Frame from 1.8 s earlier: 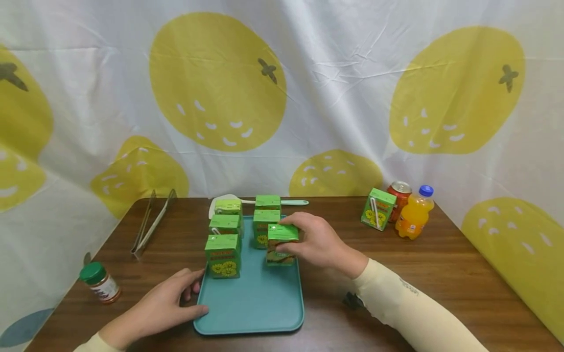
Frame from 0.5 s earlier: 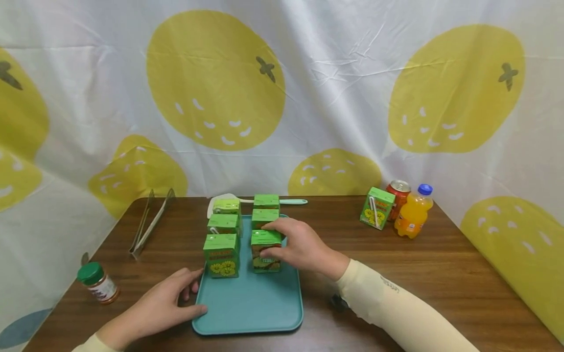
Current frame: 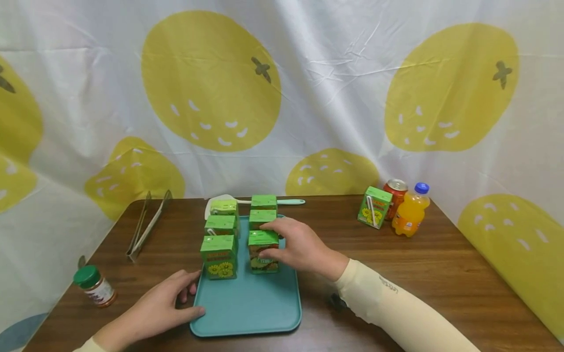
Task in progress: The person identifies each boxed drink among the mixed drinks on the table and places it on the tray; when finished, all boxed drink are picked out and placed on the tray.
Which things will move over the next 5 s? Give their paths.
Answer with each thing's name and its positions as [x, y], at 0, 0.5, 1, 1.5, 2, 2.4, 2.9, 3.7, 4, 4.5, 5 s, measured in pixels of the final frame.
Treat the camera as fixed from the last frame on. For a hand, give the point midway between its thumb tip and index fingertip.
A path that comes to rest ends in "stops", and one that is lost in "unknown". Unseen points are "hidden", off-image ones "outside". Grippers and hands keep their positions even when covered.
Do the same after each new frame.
right hand: [264, 238] [274, 229] [298, 217] [321, 210] [347, 198] [360, 193] [368, 195] stops

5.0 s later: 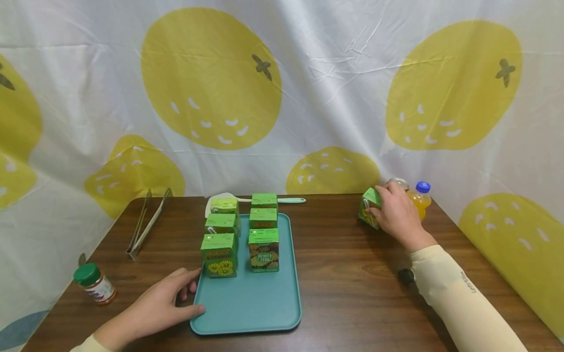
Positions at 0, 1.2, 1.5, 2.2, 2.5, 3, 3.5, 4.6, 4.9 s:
green drink carton with yellow flowers and straw: [371, 208] [370, 210] [367, 212] [341, 217] [328, 226] [312, 243] [298, 262] [265, 281] [263, 281]
right hand: [369, 198] [365, 200] [363, 200] [340, 204] [327, 213] [310, 231] [295, 248] [263, 267] [261, 267]

